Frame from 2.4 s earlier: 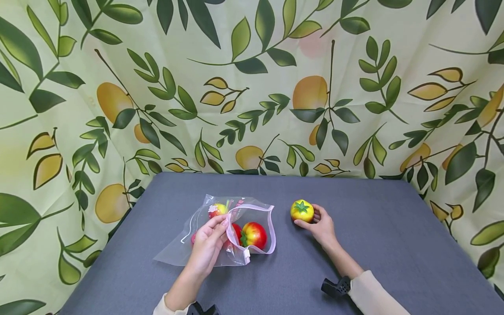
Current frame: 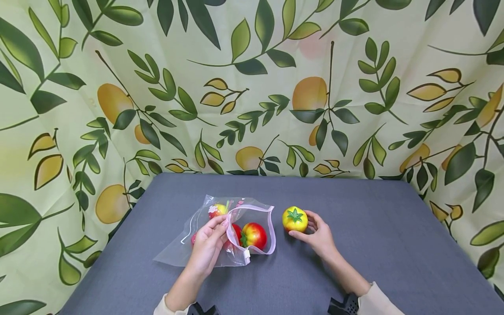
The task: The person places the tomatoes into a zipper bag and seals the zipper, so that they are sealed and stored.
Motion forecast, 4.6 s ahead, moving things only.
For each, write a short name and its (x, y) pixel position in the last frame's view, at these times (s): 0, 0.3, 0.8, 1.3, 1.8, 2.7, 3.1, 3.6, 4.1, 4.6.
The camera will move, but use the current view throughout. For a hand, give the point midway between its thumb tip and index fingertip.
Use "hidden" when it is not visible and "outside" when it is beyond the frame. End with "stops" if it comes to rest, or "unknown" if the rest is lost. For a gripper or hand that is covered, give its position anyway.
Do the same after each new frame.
yellow-red tomato with green stem: (295, 220) (294, 220) (291, 221) (290, 223) (289, 223) (287, 223) (282, 226) (276, 228) (268, 231) (262, 231)
right hand: (300, 222) (299, 223) (297, 224) (296, 225) (295, 225) (292, 226) (287, 228) (281, 232) (273, 234) (266, 233)

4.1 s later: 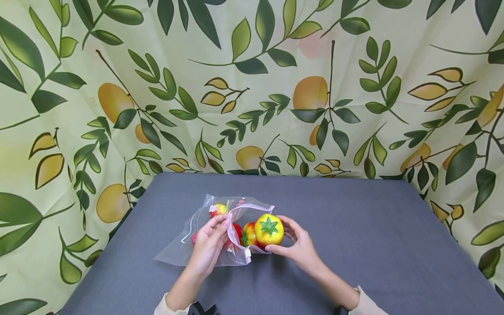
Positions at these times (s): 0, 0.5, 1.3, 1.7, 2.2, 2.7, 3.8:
yellow-red tomato with green stem: (269, 230) (262, 230) (250, 225) (246, 225) (241, 224) stops
right hand: (273, 233) (267, 233) (263, 233) (258, 239) (251, 244) (269, 246) (282, 250)

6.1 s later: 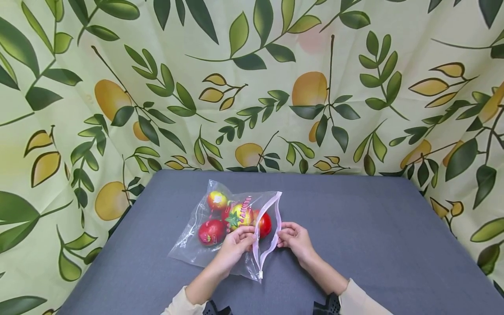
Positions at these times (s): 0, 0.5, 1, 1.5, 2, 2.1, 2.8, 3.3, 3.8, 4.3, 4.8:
yellow-red tomato with green stem: (239, 217) (246, 212) (254, 207) stops
clear zipper bag with pink seal: (230, 229) (237, 224) (242, 217) stops
left hand: (258, 237) (268, 231) (278, 227) (277, 234) (277, 251) (278, 255) (289, 277) (291, 263) stops
right hand: (280, 232) (287, 224) (293, 219) (297, 229) (293, 250) (291, 254) (288, 258) stops

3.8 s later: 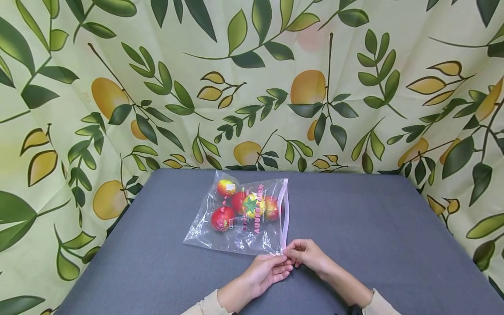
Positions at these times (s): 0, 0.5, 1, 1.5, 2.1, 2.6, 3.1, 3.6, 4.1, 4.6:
right hand: (287, 256) (287, 258) (286, 257) (286, 257) (286, 250) (286, 247) (286, 246) (285, 242) (285, 239) (285, 234)

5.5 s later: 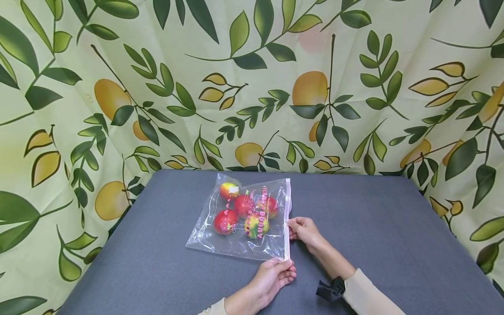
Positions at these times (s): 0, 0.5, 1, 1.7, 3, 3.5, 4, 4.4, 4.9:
right hand: (289, 226) (289, 223) (290, 220) (291, 216) (292, 211) (292, 208) (293, 206) stops

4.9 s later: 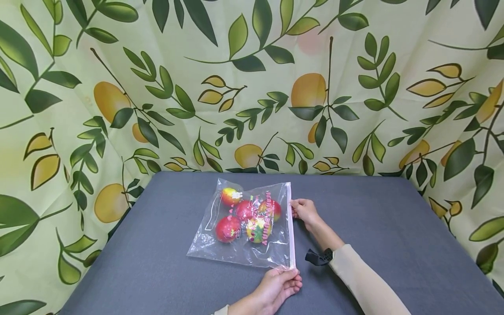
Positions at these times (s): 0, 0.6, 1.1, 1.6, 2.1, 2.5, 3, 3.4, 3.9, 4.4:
right hand: (293, 205) (293, 203) (292, 201) (293, 199) (293, 197) (293, 196) (293, 194) (294, 194) stops

